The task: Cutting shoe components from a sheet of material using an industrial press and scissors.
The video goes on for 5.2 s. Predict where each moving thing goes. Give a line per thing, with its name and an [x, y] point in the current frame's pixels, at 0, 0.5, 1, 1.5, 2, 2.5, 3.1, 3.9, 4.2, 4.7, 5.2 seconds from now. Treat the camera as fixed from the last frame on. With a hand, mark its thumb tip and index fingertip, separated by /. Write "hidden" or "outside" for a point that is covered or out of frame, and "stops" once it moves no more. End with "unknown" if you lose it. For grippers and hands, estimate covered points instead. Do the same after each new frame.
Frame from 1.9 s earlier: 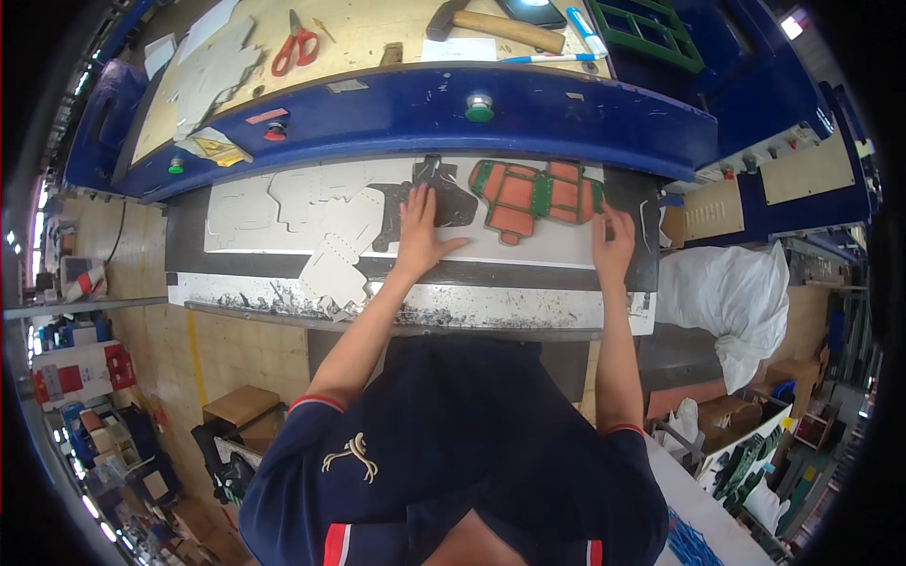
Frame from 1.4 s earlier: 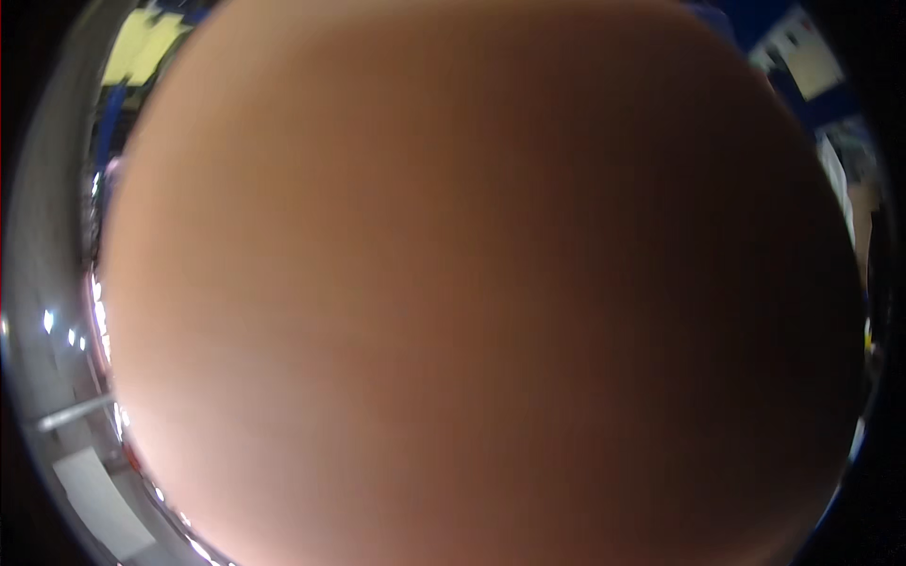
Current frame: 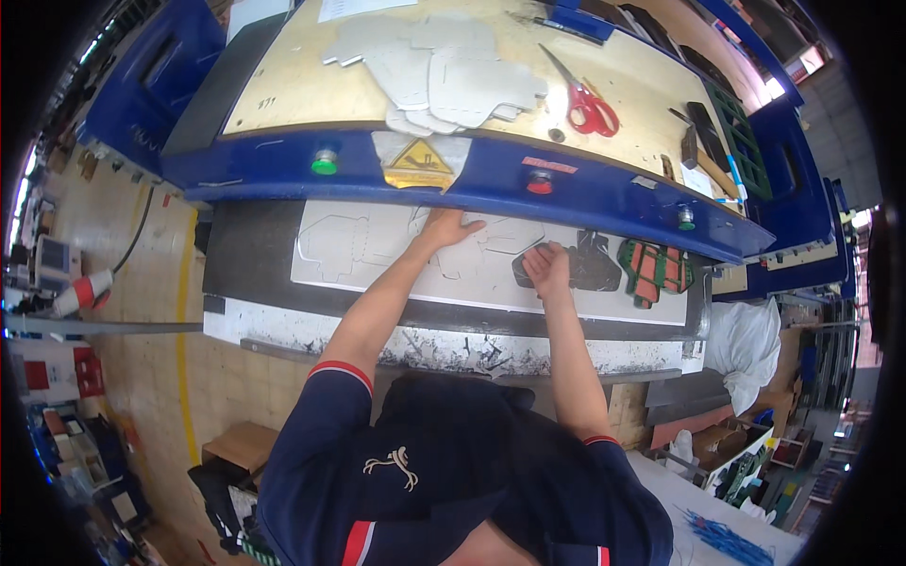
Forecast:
stack of grey die-cut cardboard pieces: [486, 258] [484, 257] [485, 257] [478, 267] [501, 250] [488, 304] [346, 239] [369, 224] [369, 238] [387, 244] [390, 225]
left hand: [484, 226]/[473, 192] [505, 243]/[503, 198] [498, 248]/[505, 222] [501, 258]/[513, 245] [408, 274]/[397, 254] [432, 288]/[452, 301] [338, 258]/[347, 257] [380, 229]/[389, 228] [382, 252]/[386, 242] [376, 255]/[388, 254] [362, 263]/[363, 273]
right hand: [553, 240]/[539, 245] [548, 230]/[537, 237] [540, 240]/[532, 241] [537, 234]/[530, 238] [547, 234]/[541, 232] [504, 258]/[493, 259] [407, 224]/[418, 226] [425, 208]/[413, 216] [430, 236]/[427, 231] [420, 267]/[418, 254] [421, 251]/[417, 244]

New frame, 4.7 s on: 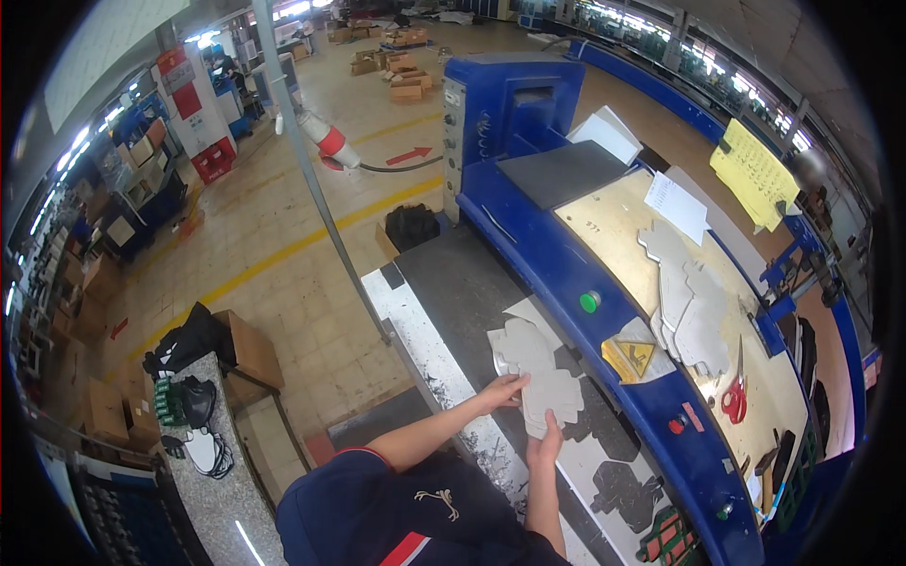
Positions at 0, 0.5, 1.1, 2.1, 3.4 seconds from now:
stack of grey die-cut cardboard pieces: [535, 375] [549, 366] [542, 360] [564, 365] [504, 390]
left hand: [530, 375]/[531, 381] [514, 370]/[505, 377] [508, 363]/[509, 361] [508, 342]/[523, 340] [433, 362]/[475, 364]
right hand: [547, 410]/[550, 401] [559, 401]/[557, 395] [569, 390]/[566, 385] [582, 411]/[584, 402] [531, 460]/[540, 435]

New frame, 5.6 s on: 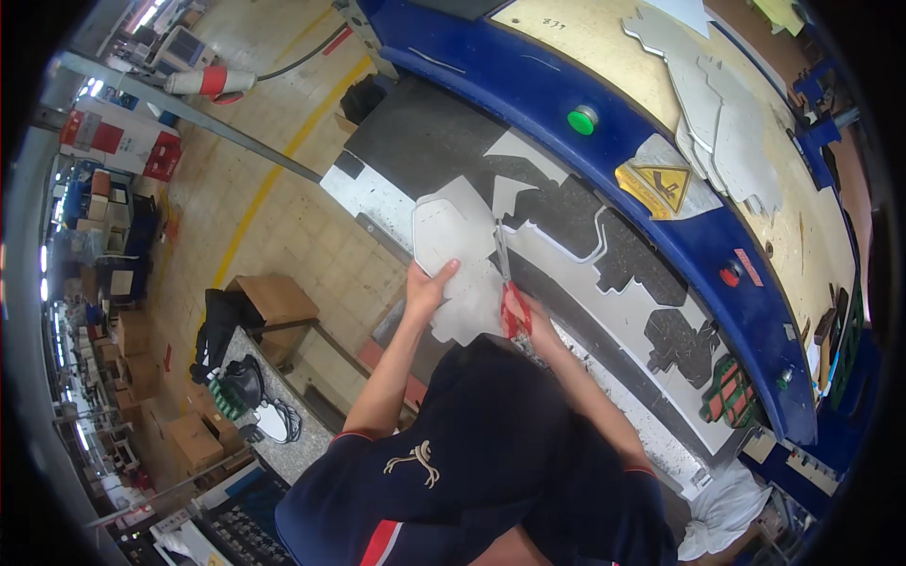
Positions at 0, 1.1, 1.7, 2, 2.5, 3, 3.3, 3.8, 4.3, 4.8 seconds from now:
red-handled scissors: [511, 290] [502, 304] [636, 315] [687, 355] [604, 347] [595, 339] [600, 359] [599, 366] [607, 368] [533, 292]
stack of grey die-cut cardboard pieces: [460, 262] [451, 259] [561, 239] [559, 234] [555, 240] [557, 238] [548, 251] [544, 247] [523, 266] [395, 145]
left hand: [458, 262]/[446, 246] [449, 264]/[439, 248] [572, 242]/[548, 218] [531, 227]/[533, 213] [513, 243]/[561, 197] [524, 246]/[563, 196] [530, 253]/[547, 226] [532, 245]/[548, 220] [495, 261]/[503, 242] [383, 153]/[371, 151]
right hand: [511, 289]/[506, 311] [499, 301]/[497, 327] [620, 316]/[638, 302] [668, 346]/[684, 340] [589, 365]/[614, 348] [575, 338]/[597, 335] [577, 353]/[593, 357] [575, 358]/[587, 361] [587, 358]/[592, 362] [526, 295]/[513, 307]

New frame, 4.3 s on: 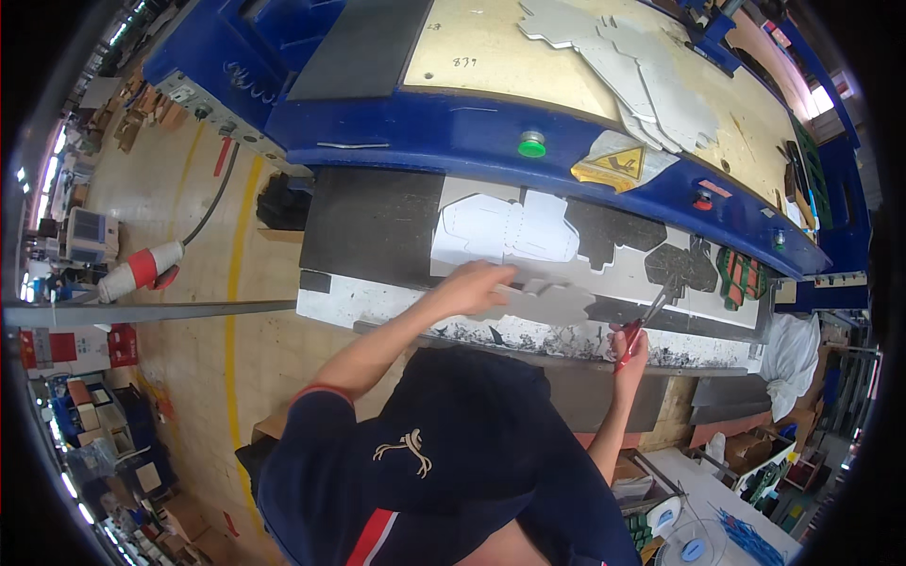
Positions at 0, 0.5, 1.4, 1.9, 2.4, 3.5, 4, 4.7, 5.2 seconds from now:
red-handled scissors: [638, 328] [546, 307] [501, 318] [486, 298] [481, 289] [481, 293] [481, 292] [492, 288] [515, 281]
stack of grey die-cut cardboard pieces: [531, 294] [342, 240] [347, 235] stops
left hand: [502, 302]/[499, 282] [335, 254]/[322, 257] [448, 222]/[445, 223] [457, 224]/[452, 222] [468, 250]/[467, 250] [481, 262]/[477, 261] [480, 262]/[476, 261] [471, 255]/[471, 259] [471, 258]/[473, 264]
right hand: [619, 332]/[623, 331] [543, 313]/[535, 328] [505, 324]/[495, 345] [484, 302]/[466, 322] [481, 288]/[459, 303] [478, 291]/[463, 310] [477, 290]/[465, 307] [495, 290]/[477, 314] [520, 283]/[528, 306]

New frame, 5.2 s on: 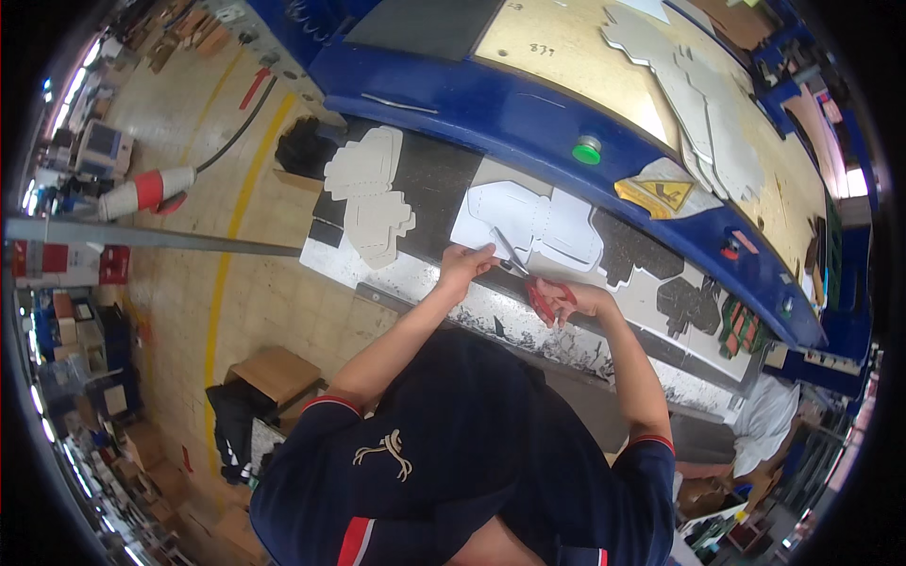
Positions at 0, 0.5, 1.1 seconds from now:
red-handled scissors: [531, 279] [537, 266] [536, 261]
right hand: [536, 282]/[536, 306] [538, 266]/[549, 285] [536, 264]/[551, 280]

